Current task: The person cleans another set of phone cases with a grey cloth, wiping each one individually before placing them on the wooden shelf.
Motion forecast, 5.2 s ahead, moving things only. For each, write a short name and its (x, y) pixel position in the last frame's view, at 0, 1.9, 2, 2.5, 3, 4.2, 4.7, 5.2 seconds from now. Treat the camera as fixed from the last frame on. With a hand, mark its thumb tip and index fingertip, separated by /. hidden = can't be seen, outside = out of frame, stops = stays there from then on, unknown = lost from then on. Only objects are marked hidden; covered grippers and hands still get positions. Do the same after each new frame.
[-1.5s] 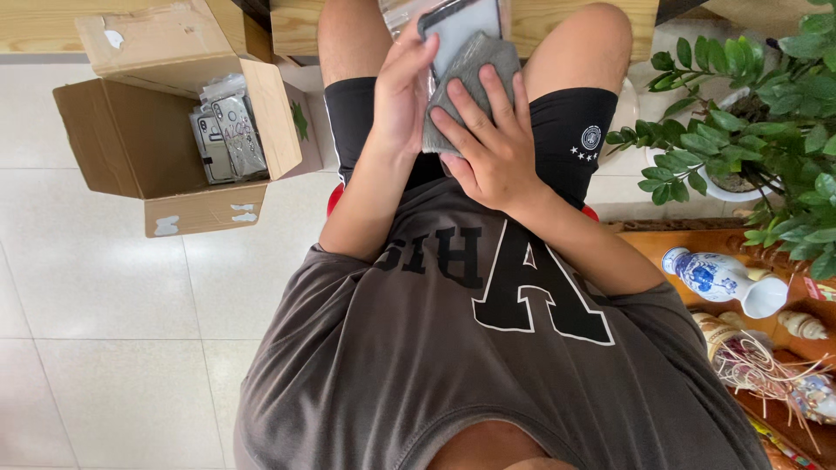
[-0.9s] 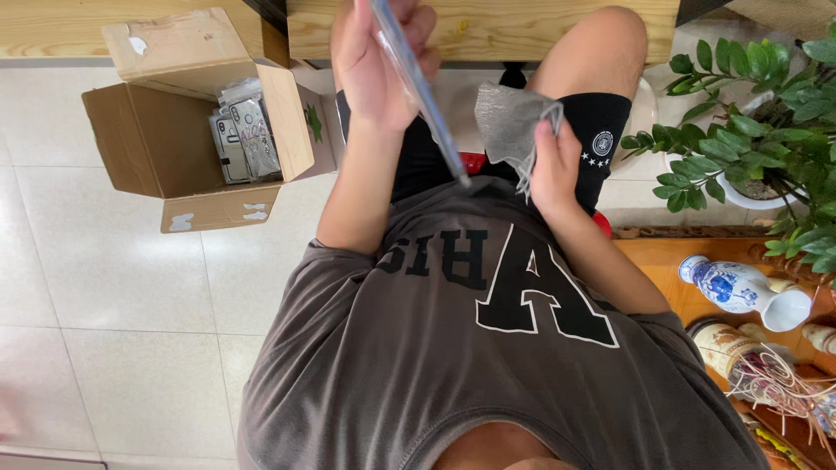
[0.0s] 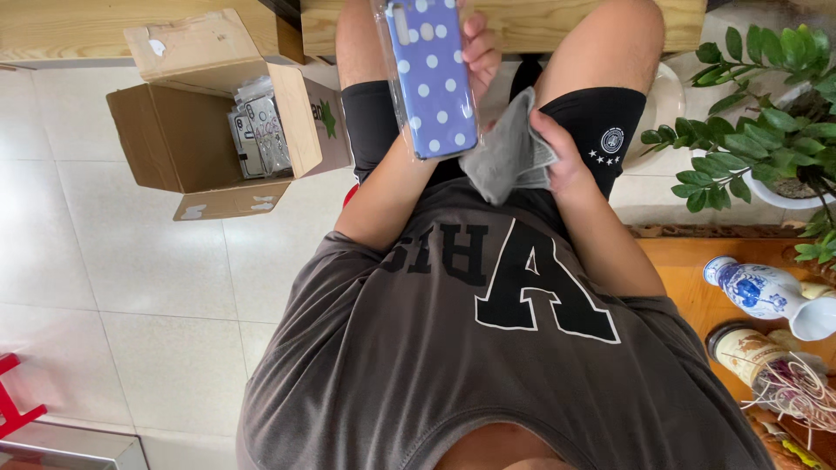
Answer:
grey cloth: (509, 154) outside outside (545, 16) (510, 42) (508, 55) (545, 47) (607, 15)
blue polka-dot phone case in plastic sleeve: (431, 76) hidden hidden outside outside outside outside hidden
BOY-patterned phone case in plastic sleeve: hidden hidden hidden outside hidden outside (493, 8) (511, 33)
left hand: (447, 20)/(457, 15) (518, 58)/(515, 42) (520, 59)/(519, 46) (477, 13)/outside (510, 32)/(499, 14) outside (485, 77)/(478, 0) (475, 68)/(499, 9)
right hand: (534, 116)/(498, 126) outside outside outside (517, 49)/(520, 33) (495, 49)/(499, 33) (536, 16)/(532, 41) (591, 36)/(600, 7)

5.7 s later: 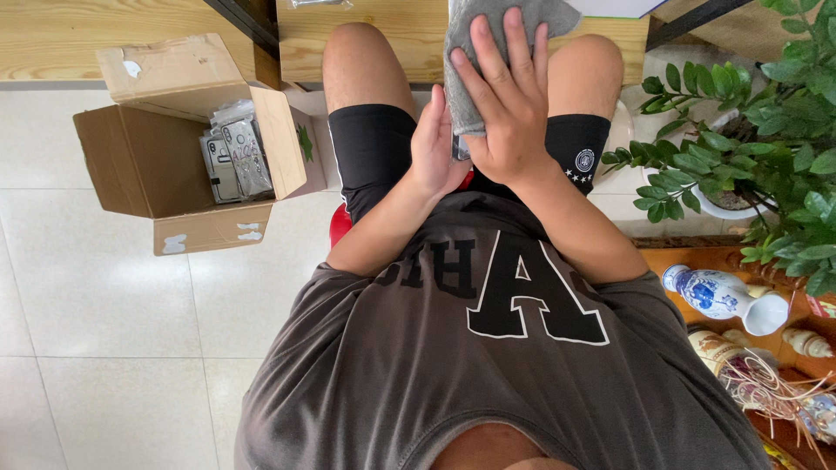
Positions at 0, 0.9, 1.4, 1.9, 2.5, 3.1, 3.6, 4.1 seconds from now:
grey cloth: (499, 59) (587, 64) (481, 76) (467, 142) (485, 59) (514, 65) (489, 118) (568, 78)
BOY-patterned phone case in plastic sleeve: (457, 91) (493, 64) (485, 65) (447, 56) (486, 91) (464, 97) (438, 79) (443, 58)
left hand: (441, 95)/(479, 75) (470, 87)/(485, 28) (414, 83)/(475, 56) (431, 73)/(440, 36) (498, 116)/(496, 79) (452, 82)/(470, 50) (403, 52)/(415, 23) (461, 76)/(430, 34)
right hand: (468, 109)/(451, 59) (587, 92)/(590, 47) (468, 131)/(449, 89) (465, 175)/(451, 152) (481, 109)/(453, 61) (509, 106)/(533, 36) (489, 157)/(491, 116) (566, 99)/(568, 82)

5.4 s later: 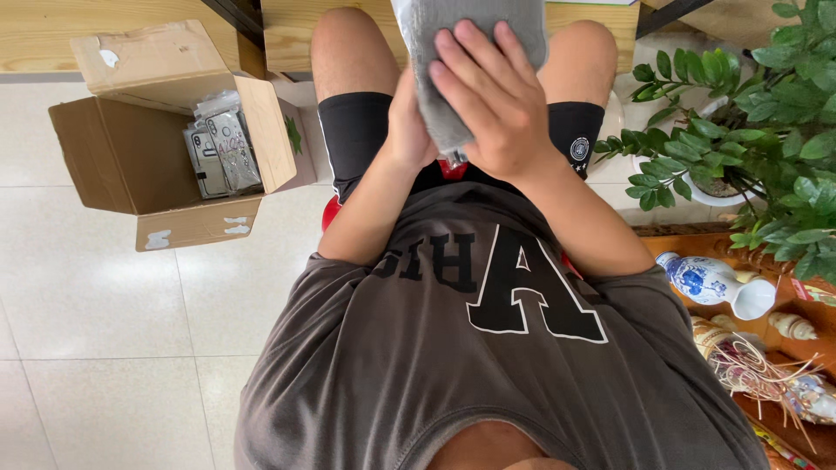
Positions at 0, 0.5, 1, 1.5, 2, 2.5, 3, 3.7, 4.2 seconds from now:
grey cloth: (468, 65) (468, 120) (556, 86) (493, 95) (499, 112) (522, 95) (490, 94) (542, 97) (496, 111)
BOY-patterned phone case in plastic sleeve: (460, 76) (434, 57) (446, 85) (492, 93) (490, 108) (488, 123) (481, 116) (471, 107) (460, 103)
left hand: (412, 63)/(461, 37) (376, 33)/(448, 4) (434, 64)/(456, 15) (495, 138)/(501, 107) (499, 146)/(509, 122) (504, 141)/(499, 136) (481, 123)/(472, 132) (475, 88)/(469, 65) (459, 63)/(473, 54)
right hand: (455, 114)/(440, 71) (467, 162)/(436, 141) (591, 98)/(585, 81) (477, 154)/(438, 115) (472, 158)/(438, 126) (535, 102)/(524, 61) (487, 138)/(478, 98) (570, 87)/(553, 73) (508, 115)/(499, 85)

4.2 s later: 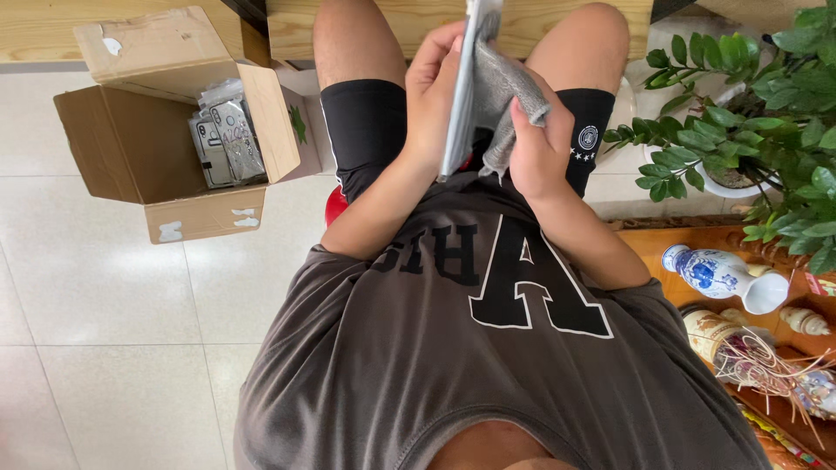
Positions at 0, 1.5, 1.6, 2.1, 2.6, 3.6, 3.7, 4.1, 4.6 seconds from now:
grey cloth: (502, 97) (567, 56) (565, 71) (482, 91) (555, 64) (576, 69) (580, 70) (493, 79) (497, 81)
BOY-patterned phone case in plastic sleeve: (464, 89) (452, 81) (442, 78) (437, 92) (455, 86) (494, 102) (489, 105) (471, 156) hidden
left hand: (464, 47)/(478, 37) (416, 58)/(428, 35) (400, 48)/(414, 38) (416, 67)/(455, 45) (411, 59)/(444, 38) (471, 110)/(484, 52) (485, 104)/(487, 44) (491, 112)/(495, 101) (492, 121)/(499, 118)
right hand: (514, 102)/(504, 69) (610, 44)/(601, 20) (588, 73)/(595, 36) (468, 132)/(453, 83) (593, 32)/outside (592, 48)/(593, 8) (603, 59)/(601, 20) (473, 114)/(444, 80) (500, 84)/(477, 51)

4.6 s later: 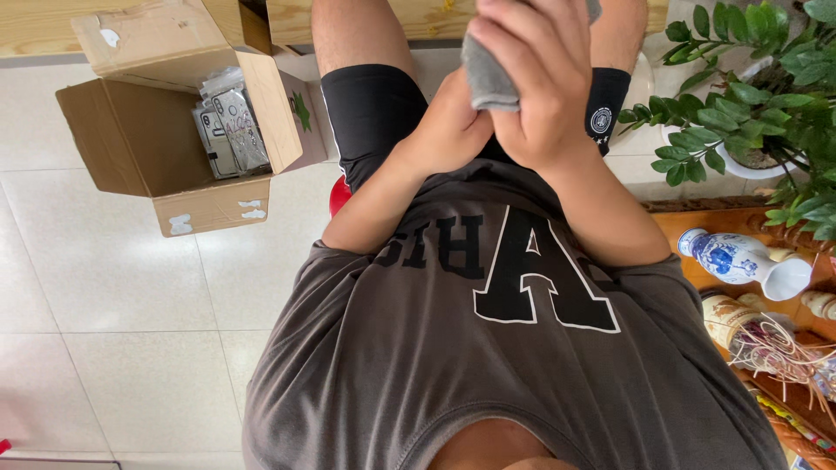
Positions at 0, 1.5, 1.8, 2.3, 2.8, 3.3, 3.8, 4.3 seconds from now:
grey cloth: (496, 63) (554, 50) (562, 66) (559, 61) (480, 55) (462, 87) (465, 127) (496, 50)
BOY-patterned phone case in plastic sleeve: hidden (502, 90) (486, 75) (467, 75) (464, 115) (456, 20) (436, 45) (456, 66)
left hand: (495, 105)/(502, 101) (513, 104)/(513, 18) (485, 58)/outside (420, 21)/(489, 8) (420, 18)/(485, 12) (438, 31)/(451, 12) (395, 2)/outside (426, 25)/outside
right hand: (500, 66)/(474, 31) (565, 21)/(540, 5) (590, 20)/outside (630, 27)/outside (452, 102)/(430, 56) (446, 134)/(427, 91) (463, 147)/(451, 124) (496, 67)/(488, 16)

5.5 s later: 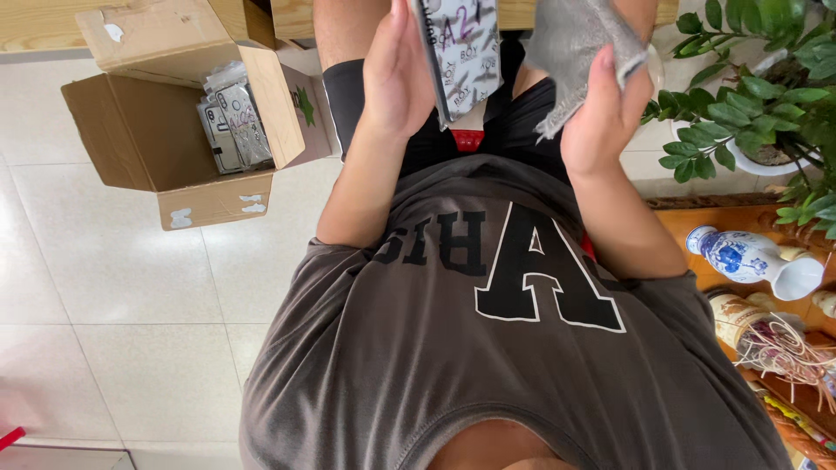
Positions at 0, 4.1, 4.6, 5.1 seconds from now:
grey cloth: (583, 52) (494, 60) (482, 62) (491, 59)
left hand: (404, 8)/outside outside outside outside
right hand: (597, 62)/(597, 22) (518, 17)/(523, 42) (491, 32)/(500, 57) (509, 22)/(511, 44)

